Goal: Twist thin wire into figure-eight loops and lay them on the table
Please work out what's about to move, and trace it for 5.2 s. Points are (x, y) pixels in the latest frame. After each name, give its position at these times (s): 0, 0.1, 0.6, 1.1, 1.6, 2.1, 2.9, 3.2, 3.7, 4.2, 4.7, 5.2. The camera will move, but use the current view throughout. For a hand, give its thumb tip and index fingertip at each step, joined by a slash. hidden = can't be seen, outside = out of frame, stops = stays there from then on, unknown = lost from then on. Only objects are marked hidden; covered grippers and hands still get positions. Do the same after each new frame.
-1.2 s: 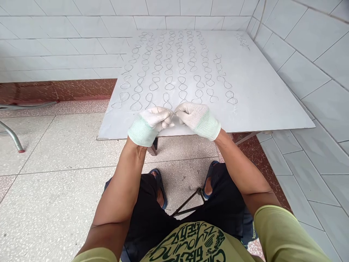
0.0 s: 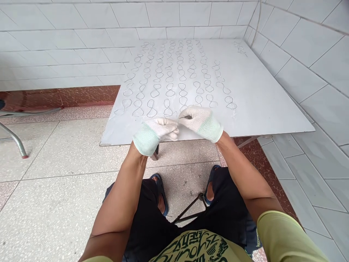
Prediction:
thin dark wire piece: (178, 121) (178, 121) (179, 119) (179, 118) (179, 121) (177, 119) (171, 117) (171, 115) (173, 112) (175, 114) (172, 115) (174, 116)
right hand: (178, 118)/(178, 123) (175, 119)/(178, 125) (177, 118)/(180, 126) (183, 116)/(181, 123) (179, 119)/(182, 126) (178, 119)/(181, 127) (171, 118)/(172, 129) (170, 117)/(171, 130) (175, 114)/(170, 117) (180, 114)/(177, 122) (175, 118)/(170, 127) (177, 121)/(173, 129)

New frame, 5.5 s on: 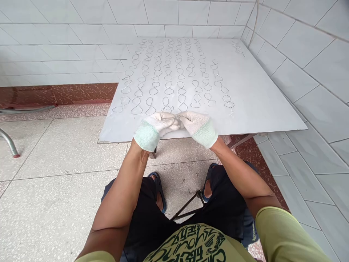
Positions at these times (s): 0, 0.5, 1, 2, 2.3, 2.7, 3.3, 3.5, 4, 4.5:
thin dark wire piece: (177, 116) (177, 117) (167, 114) (173, 116) (173, 118) (172, 113) (174, 115) (176, 117) (176, 120) (177, 116)
left hand: (180, 122)/(175, 123) (181, 117)/(175, 124) (169, 107)/(170, 122) (174, 113)/(170, 128) (176, 113)/(171, 132) (170, 109)/(170, 126) (174, 117)/(171, 124) (178, 122)/(171, 130) (178, 119)/(174, 129) (177, 118)/(175, 123)
right hand: (179, 116)/(173, 121) (180, 118)/(182, 128) (180, 123)/(184, 134) (171, 115)/(182, 128) (171, 116)/(185, 132) (177, 109)/(180, 122) (179, 114)/(183, 125) (177, 115)/(177, 124) (178, 121)/(181, 128) (179, 114)/(181, 120)

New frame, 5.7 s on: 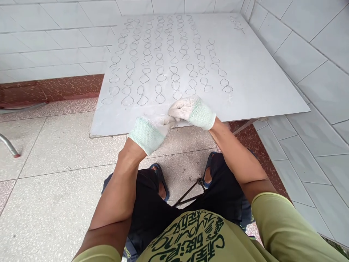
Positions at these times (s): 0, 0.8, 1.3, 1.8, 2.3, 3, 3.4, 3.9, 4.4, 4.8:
thin dark wire piece: (171, 116) (169, 103) (162, 107) (162, 106) (157, 104) (158, 103) (158, 104) (161, 106) (164, 108) (162, 109)
right hand: (171, 112)/(178, 120) (171, 102)/(181, 115) (163, 109)/(166, 120) (165, 109)/(162, 116) (161, 111)/(158, 114) (159, 109)/(166, 112) (164, 109)/(167, 113) (166, 110)/(168, 116) (168, 107)/(170, 120) (165, 109)/(164, 119)

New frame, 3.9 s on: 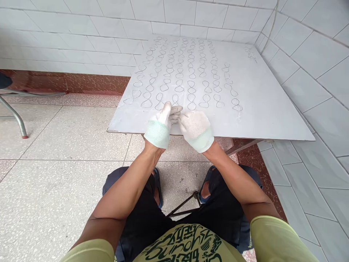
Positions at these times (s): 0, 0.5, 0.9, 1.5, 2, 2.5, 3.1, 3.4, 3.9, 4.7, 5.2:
thin dark wire piece: (178, 114) (180, 116) (179, 117) (176, 114) (178, 113) (178, 116) (179, 116) (178, 115) (180, 116) (188, 119) (189, 118)
left hand: (171, 99)/(180, 109) (182, 119)/(179, 114) (180, 117)/(172, 125) (177, 113)/(169, 121) (182, 114)/(176, 119) (184, 115)/(175, 123) (180, 114)/(172, 123) (180, 115)/(173, 123) (184, 117)/(172, 129) (193, 125)/(185, 133) (189, 123)/(184, 131)
right hand: (181, 118)/(180, 123) (184, 115)/(183, 127) (181, 117)/(179, 126) (178, 117)/(171, 118) (178, 115)/(179, 128) (178, 118)/(180, 131) (181, 119)/(183, 125) (183, 119)/(182, 123) (180, 120)/(186, 131) (185, 111)/(179, 107) (188, 111)/(187, 115)

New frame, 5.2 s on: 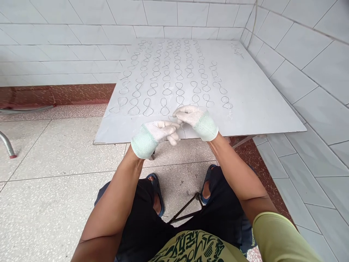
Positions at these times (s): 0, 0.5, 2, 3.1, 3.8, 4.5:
thin dark wire piece: (178, 121) (174, 117) (170, 118) (171, 118) (169, 117) (171, 120)
right hand: (176, 113)/(175, 118) (171, 112)/(174, 119) (168, 123)/(174, 131) (169, 114)/(173, 125) (171, 121)/(167, 124) (171, 118)/(177, 130)

